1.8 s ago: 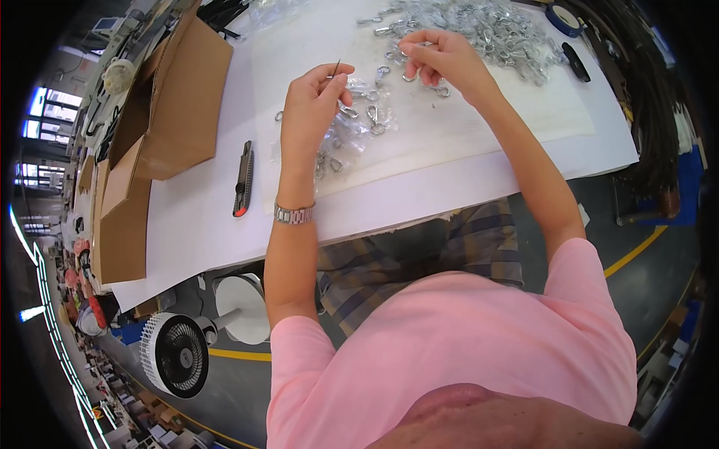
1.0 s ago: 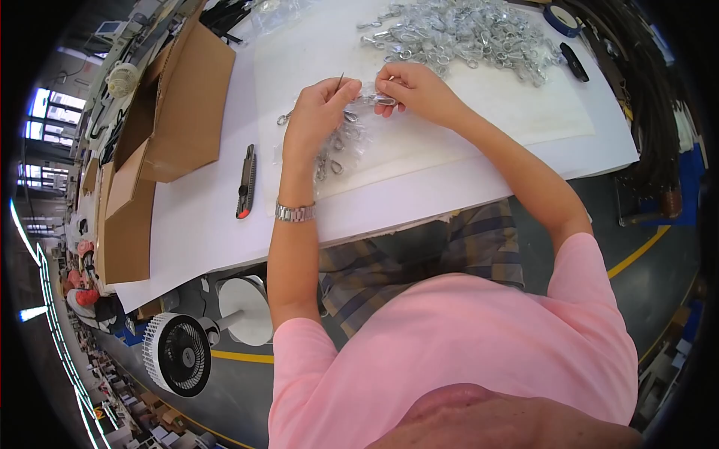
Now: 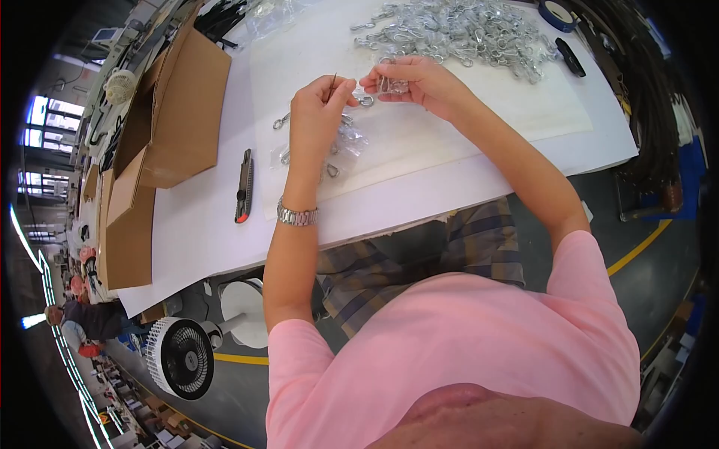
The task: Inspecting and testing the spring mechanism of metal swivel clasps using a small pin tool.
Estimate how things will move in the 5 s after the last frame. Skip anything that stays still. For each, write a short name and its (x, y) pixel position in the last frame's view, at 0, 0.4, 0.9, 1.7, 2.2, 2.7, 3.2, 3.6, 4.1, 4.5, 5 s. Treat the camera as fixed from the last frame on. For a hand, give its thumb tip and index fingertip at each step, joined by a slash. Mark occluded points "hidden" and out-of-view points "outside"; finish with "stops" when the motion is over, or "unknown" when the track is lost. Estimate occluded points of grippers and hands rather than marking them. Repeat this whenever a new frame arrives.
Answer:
thin metal pin tool with yellow handle: (333, 85) (349, 103) (343, 97) (330, 87) (335, 90) (336, 86) (341, 89) (325, 87) (329, 88) (334, 85) (327, 138)
silver swivel clasp in clear wrap: (384, 86) (376, 86) (368, 88) (358, 83) (364, 79) (362, 77) (364, 81) (368, 83) (364, 94) (362, 93) (368, 94)
left hand: (354, 83)/(354, 87) (374, 93)/(381, 101) (370, 95)/(375, 96) (351, 80)/(358, 79) (357, 82)/(358, 76) (356, 80)/(356, 72) (362, 83)/(360, 68) (341, 74)/(356, 73) (352, 81)/(357, 84) (357, 80)/(363, 80) (344, 85)/(361, 82)
right hand: (379, 64)/(370, 76) (377, 56)/(352, 72) (381, 64)/(366, 74) (389, 55)/(374, 68) (386, 59)/(370, 67) (380, 64)/(367, 73) (380, 61)/(359, 76) (374, 59)/(360, 75) (364, 87)/(359, 106) (371, 87)/(362, 100) (371, 86)/(371, 99)

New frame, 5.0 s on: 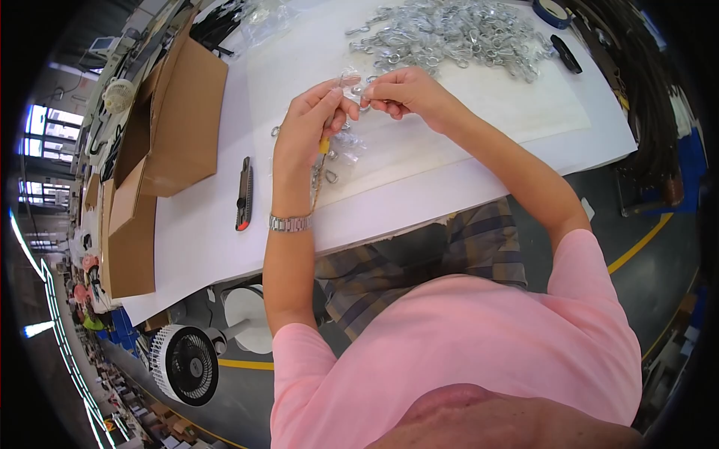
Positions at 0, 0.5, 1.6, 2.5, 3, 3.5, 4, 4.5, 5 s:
thin metal pin tool with yellow handle: (325, 144) hidden (316, 133) (321, 92) (323, 87) (334, 90) (338, 105) (335, 102) (331, 102)
silver swivel clasp in clear wrap: hidden hidden (340, 109) (355, 105) (361, 104) (373, 109) (361, 93) (366, 92) (361, 86)
left hand: (339, 91)/(357, 86) (355, 93)/(368, 86) (318, 81)/(322, 95) (339, 87)/(336, 113) (344, 87)/(345, 102) (350, 87)/(347, 99) (359, 95)/(368, 101) (363, 103)/(369, 94) (361, 96)/(361, 101)
right hand: (367, 91)/(367, 103) (368, 88)/(368, 99) (355, 96)/(353, 106) (357, 92)/(355, 106) (362, 102)/(365, 109) (361, 89)/(358, 102) (361, 70)/(343, 83) (373, 69)/(361, 79) (366, 77)/(351, 82)

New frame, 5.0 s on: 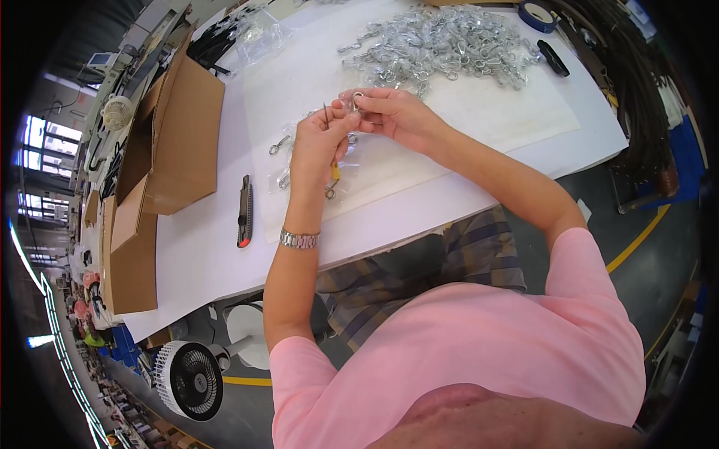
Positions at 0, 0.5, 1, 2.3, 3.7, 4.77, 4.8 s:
thin metal pin tool with yellow handle: (327, 119) (321, 114) (331, 119) hidden (342, 166) (299, 95) (302, 94)
silver swivel clasp in clear wrap: (355, 103) (361, 125) (368, 132) (352, 116) (353, 107) (362, 103) (362, 103)
left hand: (355, 113)/(356, 118) (347, 111)/(351, 115) (358, 124)/(357, 124) (345, 114)/(358, 98) (352, 109)/(366, 111) (306, 97)/(320, 90) (308, 96)/(321, 89)
right hand: (360, 94)/(345, 99) (355, 107)/(341, 108) (358, 116)/(346, 112) (359, 107)/(352, 111) (364, 108)/(366, 104) (381, 90)/(376, 73) (370, 104)/(365, 89)

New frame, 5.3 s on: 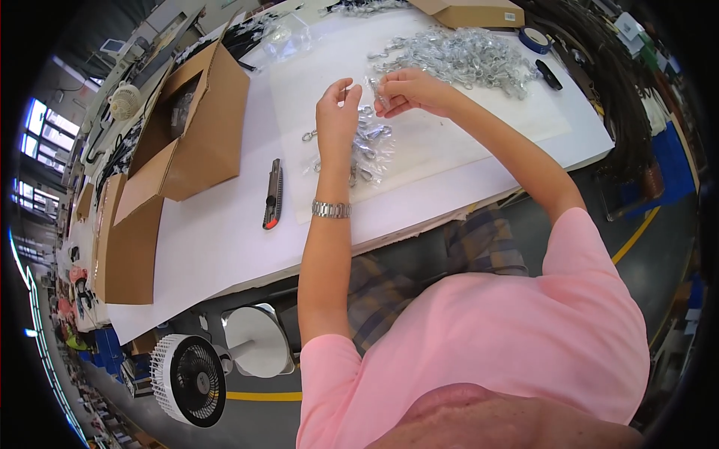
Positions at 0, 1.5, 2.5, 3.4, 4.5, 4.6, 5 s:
thin metal pin tool with yellow handle: hidden (379, 112) (355, 97) (359, 107) (357, 103) (359, 103) (342, 110)
silver swivel clasp in clear wrap: (380, 95) (392, 103) (377, 99) (387, 98) (384, 110) (384, 107) (373, 104)
left hand: (361, 85)/(363, 84) (396, 111)/(403, 117) (374, 92)/(380, 94) (380, 97)/(382, 111) (378, 101)/(378, 105) (379, 101)/(381, 105) (346, 91)/(358, 97)
right hand: (384, 89)/(385, 97) (397, 74)/(394, 78) (404, 76)/(393, 87) (398, 84)/(381, 93) (383, 113)/(390, 122) (386, 110)/(391, 118) (389, 101)/(394, 113)

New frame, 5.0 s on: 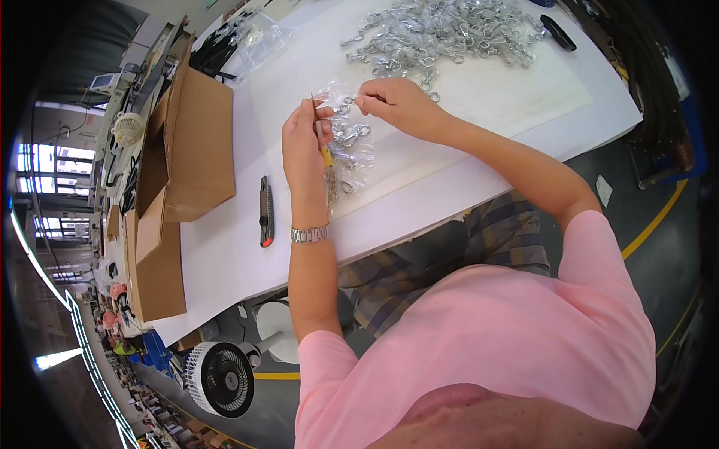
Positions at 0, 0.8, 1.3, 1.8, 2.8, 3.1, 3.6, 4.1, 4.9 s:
thin metal pin tool with yellow handle: (316, 117) (311, 105) (308, 97) (315, 118) (331, 161) (336, 110) (345, 114) (337, 114) (331, 113)
silver swivel clasp in clear wrap: (345, 104) (353, 98) (371, 90) hidden hidden hidden hidden hidden hidden
silver swivel clasp in clear wrap: hidden hidden (334, 112) (342, 109) (354, 92) (362, 96) (369, 98) (369, 101) (358, 99)
left hand: (315, 96)/(331, 97) (352, 106)/(366, 104) (314, 98)/(328, 97) (325, 98)/(333, 98) (333, 94)/(346, 105) (350, 100)/(359, 119) (365, 106)/(378, 117) (362, 107)/(374, 114) (358, 105)/(370, 108)
right hand: (360, 99)/(371, 109) (360, 97)/(370, 110) (383, 48)/(372, 58) (366, 112)/(369, 111) (366, 84)/(372, 95) (366, 80)/(377, 93) (365, 76)/(376, 85) (359, 78)/(369, 88) (360, 82)/(357, 91)

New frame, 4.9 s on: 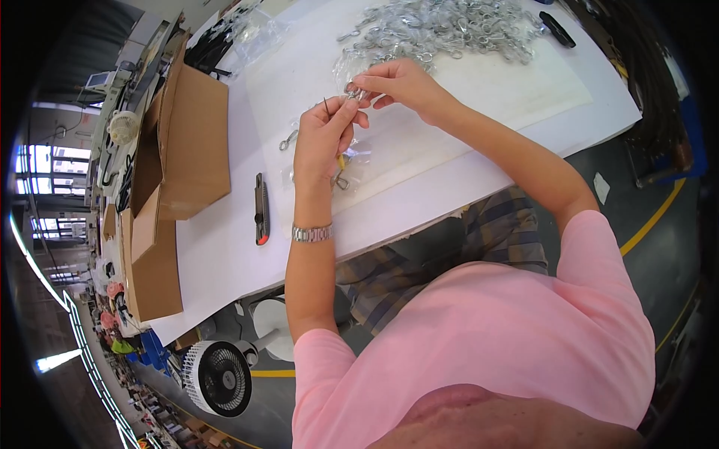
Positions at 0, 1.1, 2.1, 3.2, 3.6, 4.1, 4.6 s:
left hand: (354, 100)/(366, 103) (348, 96)/(355, 95) (343, 92)/(351, 93) (348, 92)/(356, 94) (342, 94)/(353, 93) (338, 91)/(346, 88) (352, 96)/(355, 99)
right hand: (357, 78)/(353, 87) (369, 63)/(362, 70) (368, 63)/(361, 70) (369, 61)/(366, 80) (372, 63)/(364, 78) (366, 69)/(355, 71) (369, 72)/(366, 81)

